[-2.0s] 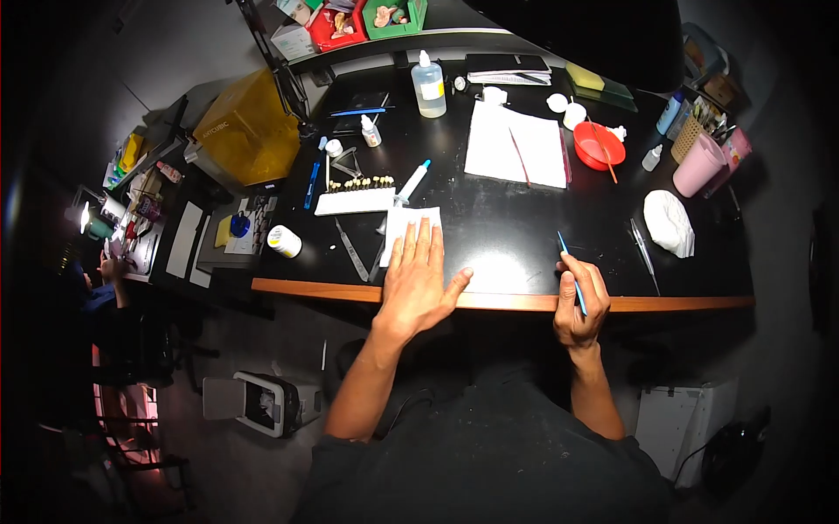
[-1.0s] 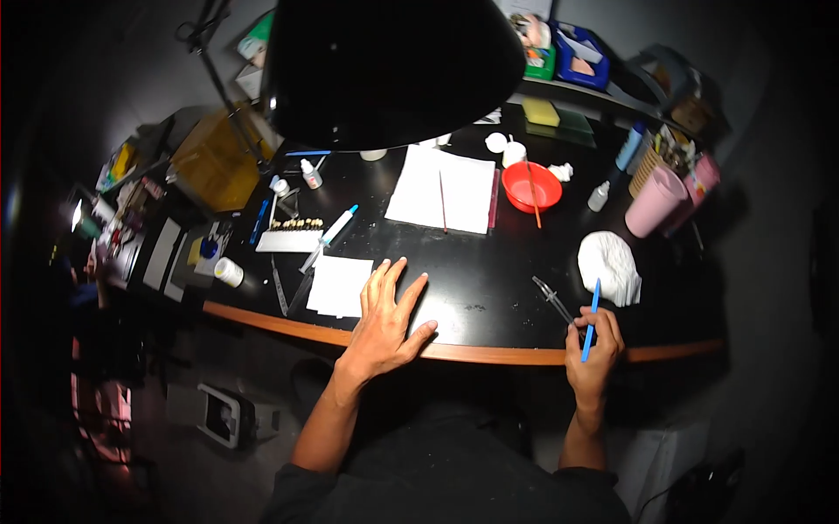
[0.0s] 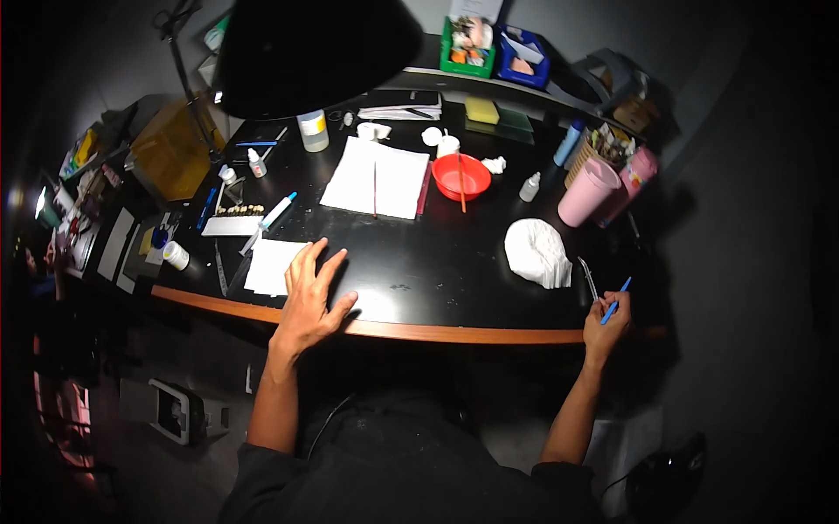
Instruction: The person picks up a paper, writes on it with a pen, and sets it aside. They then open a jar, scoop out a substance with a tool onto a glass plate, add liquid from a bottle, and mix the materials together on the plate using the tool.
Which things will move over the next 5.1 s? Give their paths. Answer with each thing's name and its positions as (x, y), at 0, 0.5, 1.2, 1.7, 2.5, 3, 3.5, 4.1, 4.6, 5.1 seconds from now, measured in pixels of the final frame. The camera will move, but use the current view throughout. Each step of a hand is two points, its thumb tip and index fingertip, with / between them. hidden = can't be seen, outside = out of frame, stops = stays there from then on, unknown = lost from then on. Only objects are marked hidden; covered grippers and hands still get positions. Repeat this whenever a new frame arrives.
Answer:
blue mixing spatula: (615, 301) (612, 278) hidden hidden hidden hidden hidden (457, 203) (405, 296) (406, 336)
rectangular glass plate: (502, 124) (502, 124) (503, 122) hidden hidden hidden hidden (325, 183) (270, 260) (315, 270)
left hand: (355, 297)/(342, 253) (348, 300)/(342, 259) (322, 294)/(325, 289) (323, 294)/(320, 292) (321, 297)/(321, 298) (326, 294)/(323, 295) (328, 295)/(323, 297) (320, 305)/(319, 306) (195, 292)/(200, 296) (310, 326)/(312, 306)
right hand: (598, 301)/(607, 299) (594, 267)/(602, 273) (505, 145)/(513, 120) (482, 124)/(488, 114) (508, 131)/(509, 130) (503, 119)/(504, 117) (506, 120)/(504, 117) (462, 186)/(436, 164) (399, 272)/(384, 254) (386, 315)/(379, 299)

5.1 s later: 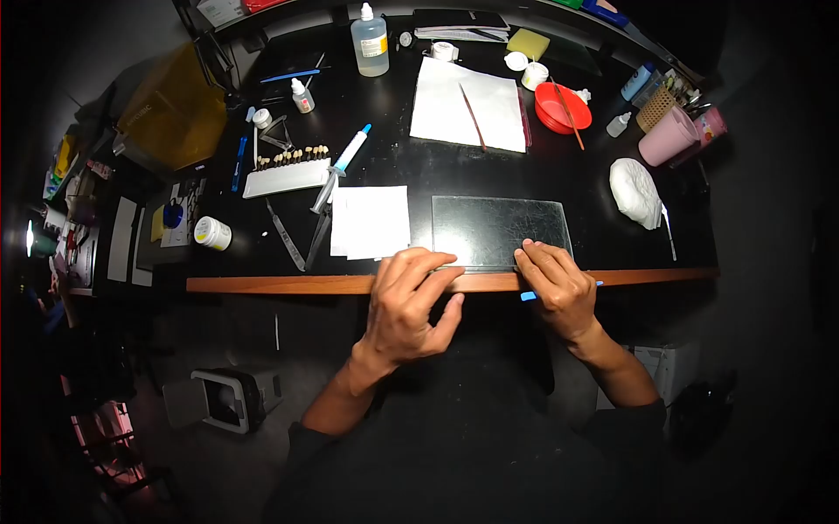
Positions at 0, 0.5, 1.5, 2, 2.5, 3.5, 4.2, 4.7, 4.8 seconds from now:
blue mixing spatula: (557, 291) (549, 281) (558, 218) (513, 219) (557, 211) hidden (596, 218) (602, 199) (603, 196)
white jar with yellow label: (212, 233) (212, 233) (259, 249) (471, 242) (504, 247) hidden (558, 206) (570, 198) (572, 194)
folded printed paper slips: hidden hidden hidden hidden (56, 351) (56, 351) (87, 294) hidden hidden
left hand: (453, 295)/(457, 272) (439, 284)/(438, 259) (275, 235)/(250, 228) (474, 268)/(437, 206) (237, 329)/(235, 327) unknown
right hand: (529, 267)/(522, 251) (521, 267)/(521, 249) (565, 240)/(536, 209) (464, 270)/(490, 255) (493, 245)/(521, 235) unknown

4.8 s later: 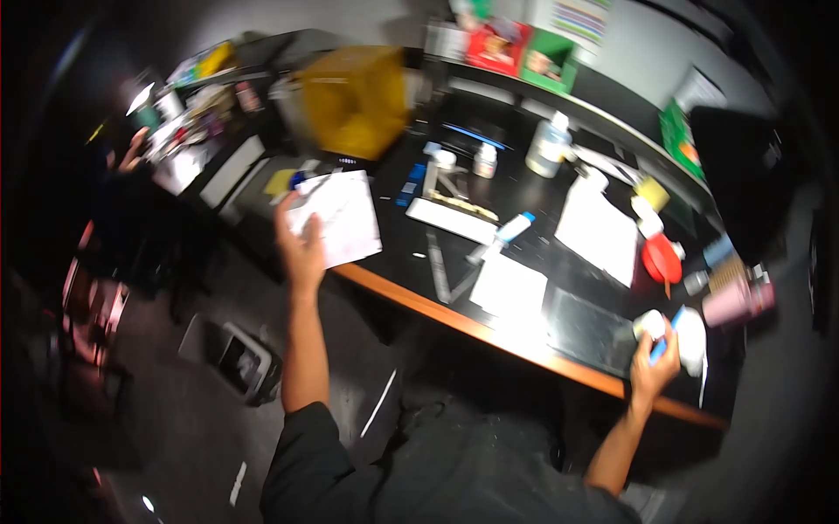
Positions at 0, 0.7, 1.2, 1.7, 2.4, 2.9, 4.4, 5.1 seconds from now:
blue mixing spatula: (667, 335) (608, 326) (599, 323) (599, 319) (604, 330) stops
folded printed paper slips: (337, 219) (508, 291) (331, 326) (355, 336) (470, 345) (494, 313) (256, 346) (365, 300)
left hand: (313, 216)/(296, 194) (298, 280)/(296, 260) (280, 320)/(275, 315) (281, 331)/(280, 312) (280, 311)/(281, 293) (288, 307)/(291, 289) (301, 326)/(287, 324) (405, 313)/(402, 285)
right hand: (651, 331)/(663, 317) (584, 351)/(608, 334) (570, 342)/(584, 323) (561, 350)/(568, 341) (717, 356)/(718, 359) (701, 296)/(703, 296) (640, 200)/(645, 190) (432, 267)/(437, 261)

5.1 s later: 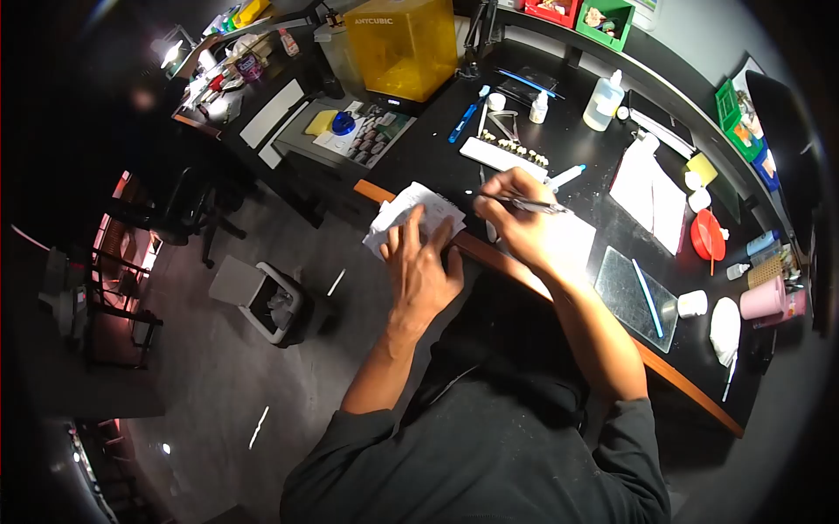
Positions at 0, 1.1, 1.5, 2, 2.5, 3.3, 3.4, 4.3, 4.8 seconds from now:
black pen: (527, 203) (483, 129) (475, 141) (465, 168) stops
right hand: (483, 201)/(489, 196) (507, 81)/(486, 148) (461, 106)/(431, 143) (426, 170)/(442, 181) (430, 179)/(446, 185) (437, 173)/(450, 182) (438, 173)/(450, 183) (441, 172)/(452, 181) (432, 179)/(446, 187)

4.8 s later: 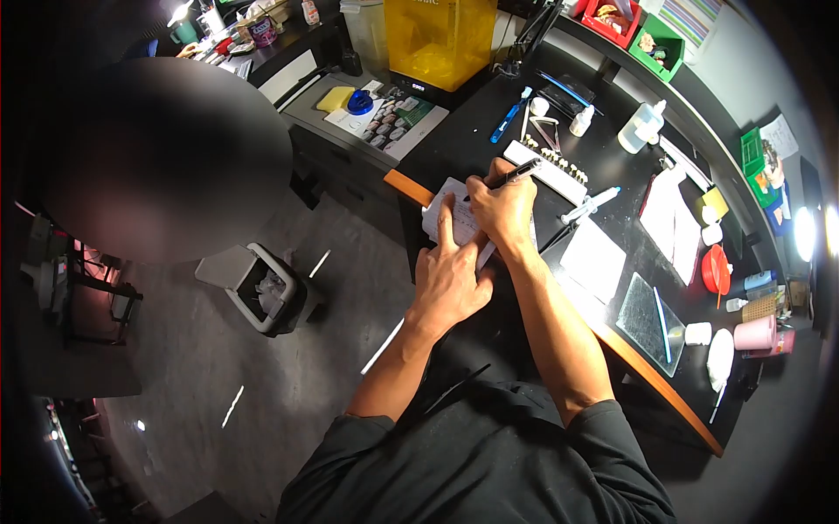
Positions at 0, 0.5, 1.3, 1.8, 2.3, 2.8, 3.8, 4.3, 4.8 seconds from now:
folded printed paper slips: (458, 216) (458, 217) (457, 216) (463, 217) (481, 243) (595, 291) (680, 31) (672, 35) (679, 30)
black pen: (507, 178) (512, 177) (510, 175) (555, 201) (546, 322) (630, 355) (685, 398) stops
left hand: (479, 269)/(485, 222) (478, 269)/(484, 222) (479, 270)/(484, 223) (480, 267)/(485, 215) (481, 271)/(482, 218) (570, 315)/(606, 285) (661, 30)/(662, 30) (660, 30)/(666, 32) (652, 16)/(664, 16)
right hand: (474, 181)/(488, 191) (477, 179)/(492, 191) (481, 179)/(496, 189) (518, 162)/(518, 185) (507, 302)/(555, 220) (609, 317)/(628, 302) (712, 377)/(707, 375) (710, 371)/(706, 370) (695, 364)/(701, 361)

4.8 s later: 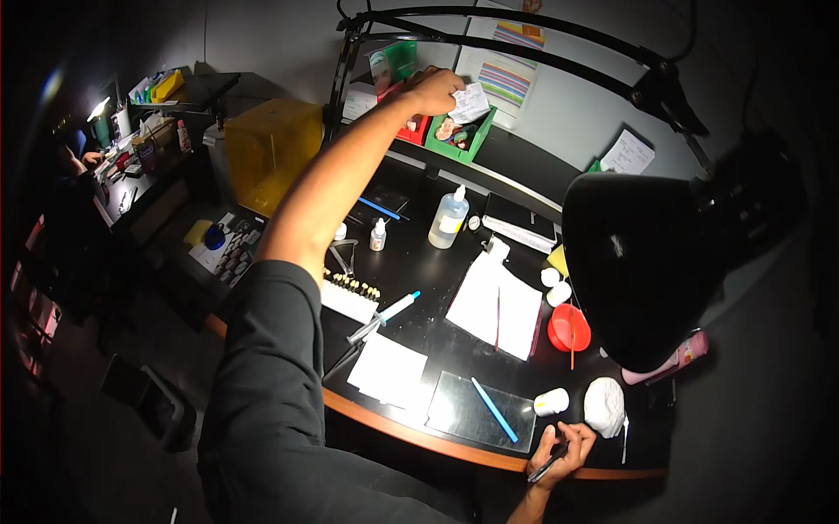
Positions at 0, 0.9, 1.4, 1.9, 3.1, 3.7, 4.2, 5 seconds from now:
black pen: (548, 462) (544, 466) (538, 464) hidden hidden (520, 236) (432, 136) (440, 85)
left hand: (444, 98)/(461, 92) (459, 105)/(463, 101) (462, 101)/(459, 74) unknown

